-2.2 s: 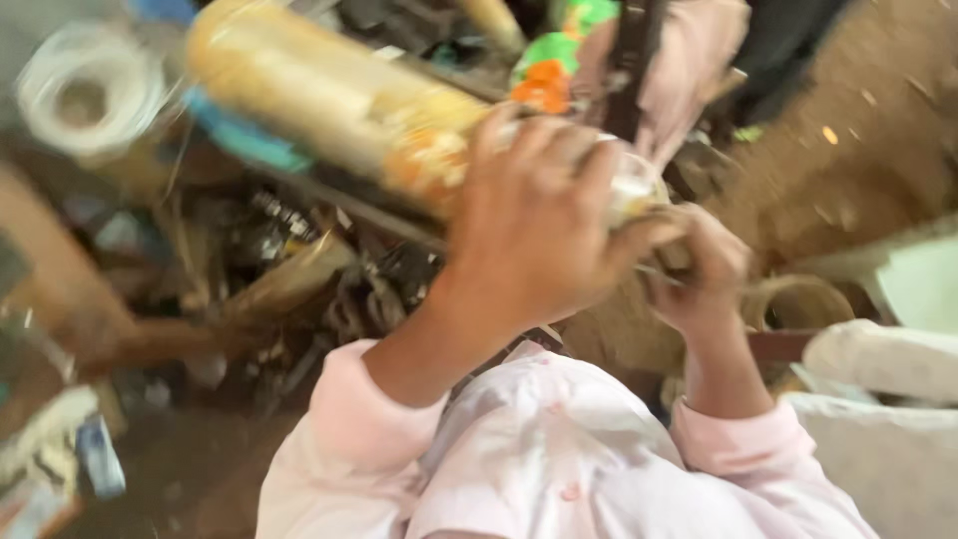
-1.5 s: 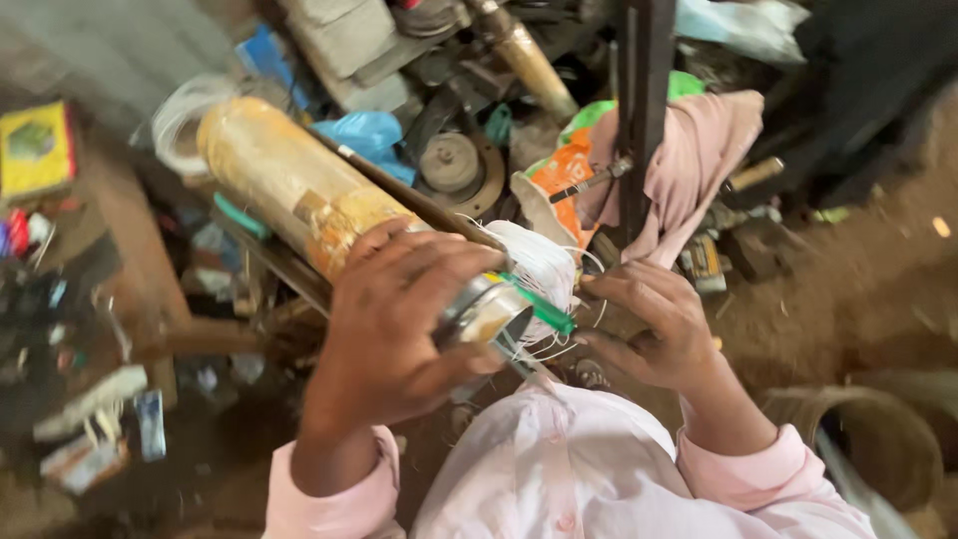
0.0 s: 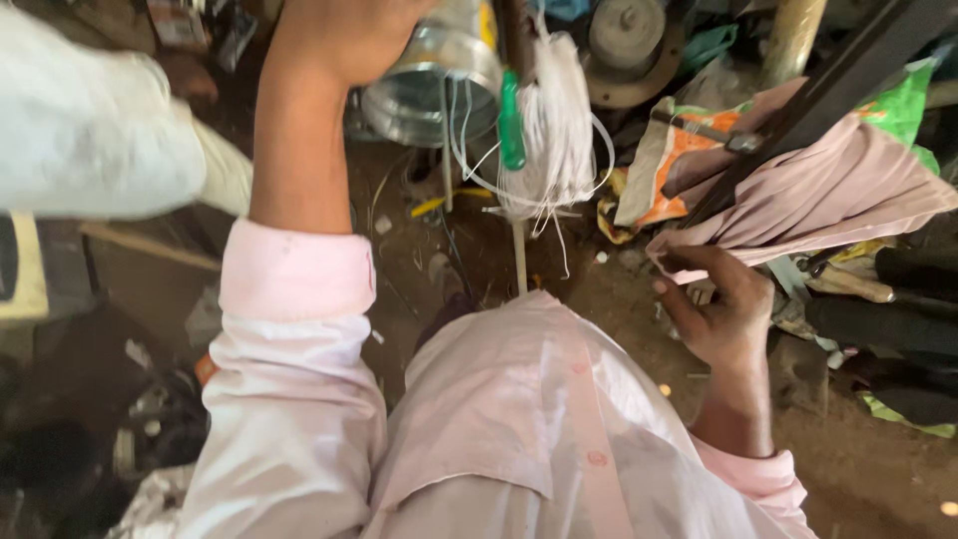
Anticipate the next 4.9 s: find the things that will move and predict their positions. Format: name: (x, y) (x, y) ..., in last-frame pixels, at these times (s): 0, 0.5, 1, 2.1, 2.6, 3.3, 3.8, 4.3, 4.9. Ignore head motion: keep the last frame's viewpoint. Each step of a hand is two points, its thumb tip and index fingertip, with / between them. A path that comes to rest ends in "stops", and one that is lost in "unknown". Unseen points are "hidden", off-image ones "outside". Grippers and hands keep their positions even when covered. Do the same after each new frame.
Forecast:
right hand: (662, 274)/(673, 249) (656, 280)/(669, 256) (602, 264)/(612, 254) (581, 271)/(590, 240) unknown

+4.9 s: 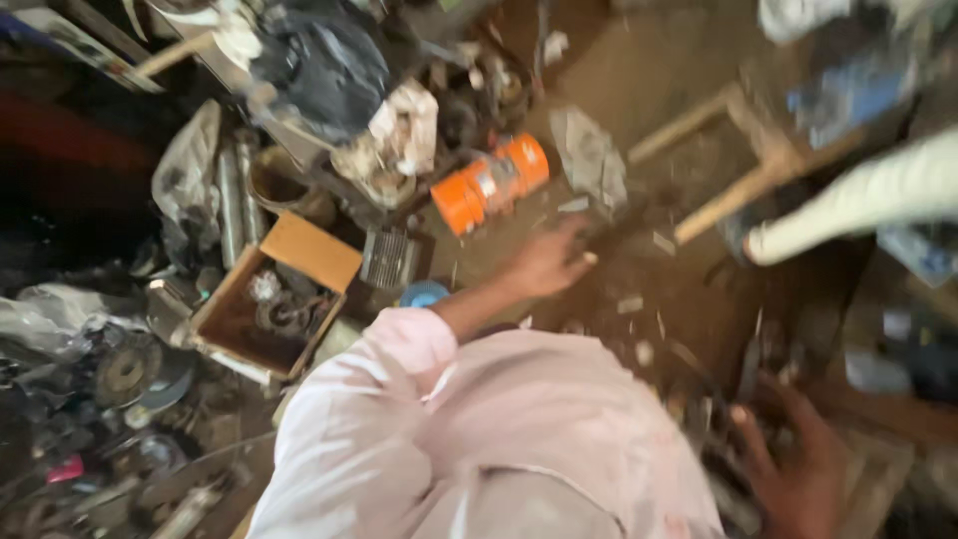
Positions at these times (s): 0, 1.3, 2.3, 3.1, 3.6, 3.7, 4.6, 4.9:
left hand: (585, 261)/(580, 227) (373, 48)/(375, 42) outside outside outside outside outside outside
right hand: (741, 412)/(766, 383) (707, 289)/(731, 270) (624, 234)/(659, 215) outside outside outside outside outside

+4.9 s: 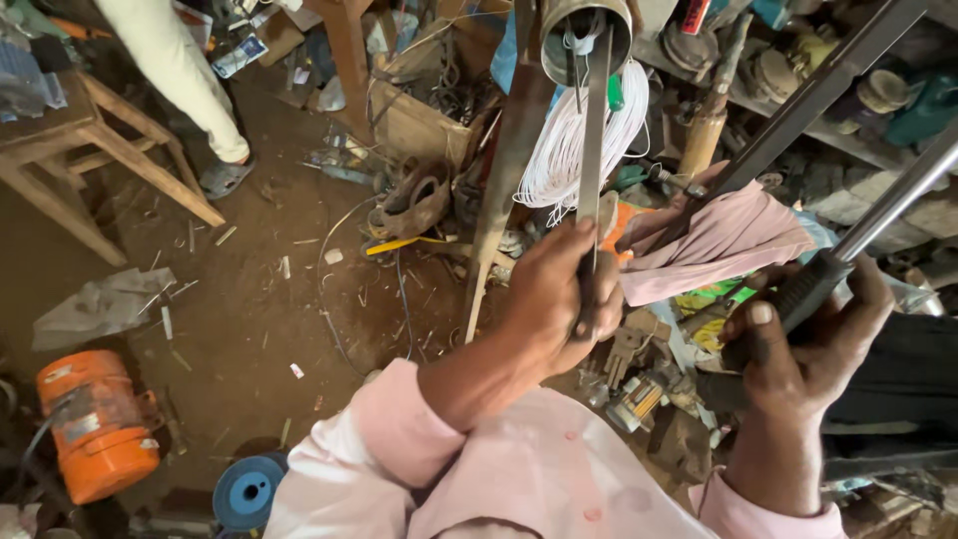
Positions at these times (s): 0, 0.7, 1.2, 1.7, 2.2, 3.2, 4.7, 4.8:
red-tipped mallet with black grip: (883, 213) (839, 224) (823, 228) (717, 156) (665, 165) (714, 199) (716, 222) (733, 230)
long flat metal blade: (593, 165) (615, 120) (610, 124) (606, 134) (599, 138) (602, 142) (602, 199) (581, 192)
left hand: (584, 225)/(597, 243) (627, 139)/(635, 157) (623, 144)/(632, 162) (611, 153)/(622, 170) (601, 155)/(615, 170) (607, 160)/(615, 173) (585, 269)/(599, 289) (568, 273)/(581, 286)
right hand: (761, 302)/(848, 261) (749, 327)/(825, 282) (742, 324)/(810, 282) (707, 268)/(735, 204) (686, 258)/(698, 193) (709, 285)/(738, 228) (714, 318)/(748, 257) (721, 328)/(757, 269)

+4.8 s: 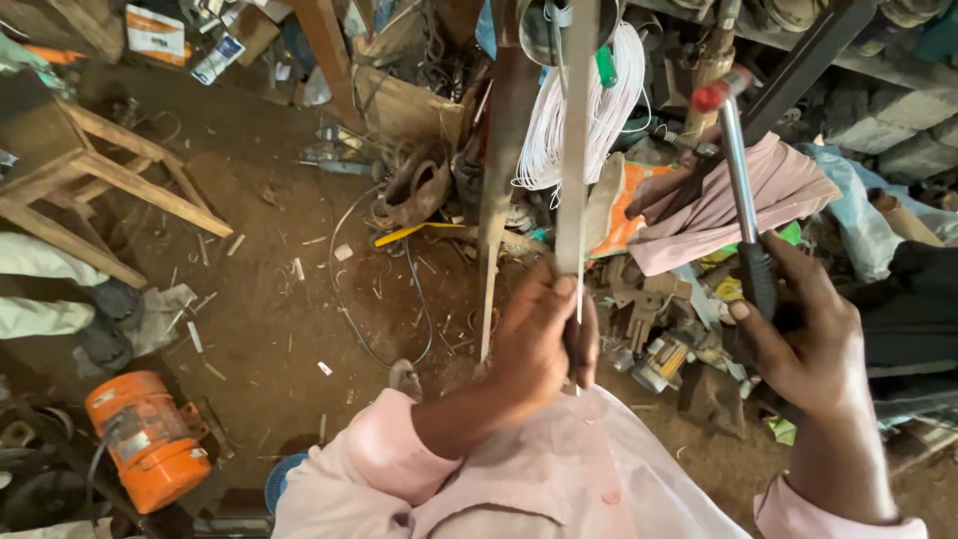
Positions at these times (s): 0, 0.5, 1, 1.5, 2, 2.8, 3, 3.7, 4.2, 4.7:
red-tipped mallet with black grip: (742, 195) (751, 208) (751, 230) (757, 243) (667, 248) (636, 136) (630, 157) (628, 162) (633, 153) (633, 132)
long flat metal blade: (573, 180) outside outside hidden hidden hidden hidden hidden hidden hidden
left hand: (568, 268)/(584, 278) outside outside outside (539, 97)/(548, 42) (542, 71)/(548, 39) (542, 65)/(550, 38) stops
right hand: (737, 300)/(771, 234) (739, 313)/(775, 247) (735, 322)/(769, 265) (726, 334)/(763, 280) (669, 272)/(668, 252) (645, 157)/(636, 112) (635, 161)/(632, 116) (642, 152)/(634, 118) (641, 137)/(634, 112) (646, 140)/(637, 112)

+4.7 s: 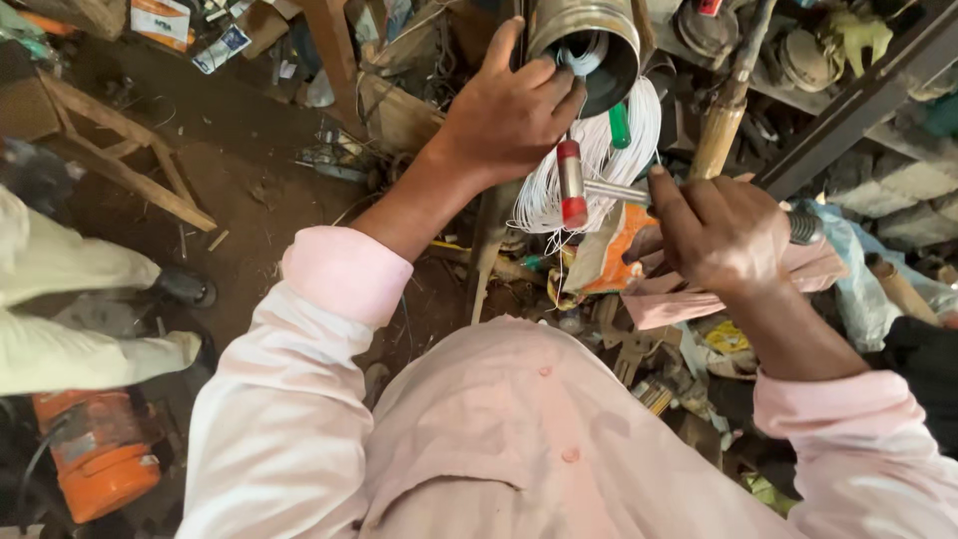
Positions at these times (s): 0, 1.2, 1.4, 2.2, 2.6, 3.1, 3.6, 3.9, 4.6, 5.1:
red-tipped mallet with black grip: (651, 198) (651, 220) (668, 223) (702, 276) (699, 299) (704, 357) (805, 433) (864, 393) (781, 378) (769, 358)
long flat metal blade: hidden hidden hidden (532, 129) (532, 129) (527, 112) (519, 130) (518, 229) (575, 208) (601, 152)
left hand: (561, 108)/(573, 85) (563, 107)/(558, 98) (565, 113)/(571, 87) (498, 193)/(502, 189) (503, 180)/(518, 191) (531, 183)/(521, 208) (527, 130)/(539, 132) (517, 308)/(527, 270) (579, 250)/(590, 277) (610, 173)/(618, 196)
right hand: (664, 208)/(657, 178) (664, 215)/(659, 189) (677, 220)/(674, 192) (672, 290)/(674, 270) (667, 314)/(670, 300) (675, 368)/(678, 348) (778, 450)/(763, 424) (825, 430)/(828, 389) (744, 435)/(763, 379) (730, 432)/(768, 373)

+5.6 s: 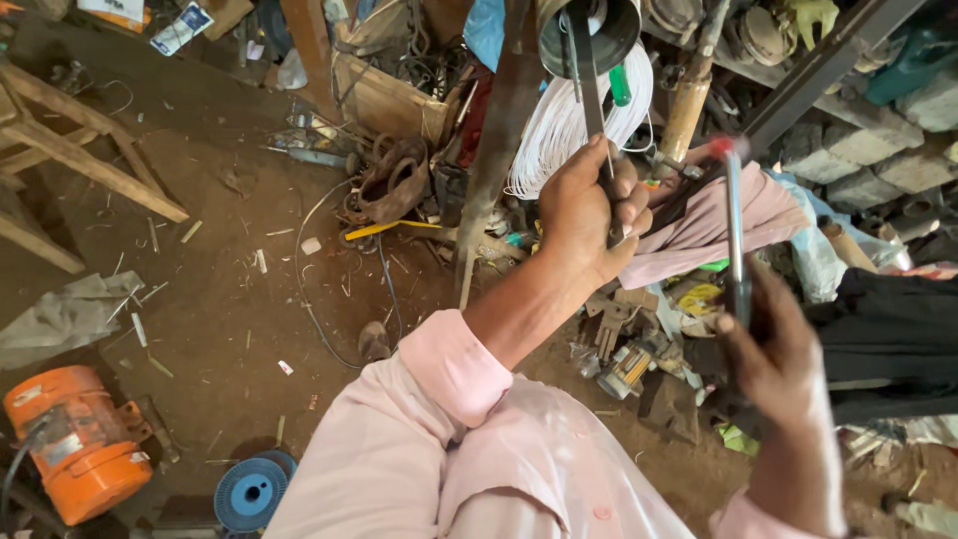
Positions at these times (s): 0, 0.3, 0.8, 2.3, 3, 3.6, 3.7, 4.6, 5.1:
red-tipped mallet with black grip: (737, 255) (656, 147) (671, 155) (720, 241) (683, 249) (672, 240) (653, 225) (678, 158) (672, 158)
long flat metal blade: (593, 112) (592, 124) (594, 120) (554, 152) (533, 47) (542, 5) (542, 5) hidden hidden
left hand: (599, 137)/(611, 160) (595, 141)/(608, 164) (595, 138)/(607, 168) (533, 206)/(552, 237) (505, 89)/(550, 118) (546, 140)/(536, 112) (551, 144)/(548, 109) (524, 146)/(557, 90) (525, 143)/(554, 82)
right hand: (723, 316)/(752, 256) (695, 228)/(700, 150) (685, 242)/(692, 165) (719, 325)/(742, 261) (676, 328)/(703, 270) (667, 267)/(658, 253) (671, 246)/(672, 226) (705, 148)/(700, 139) (692, 147)/(690, 132)

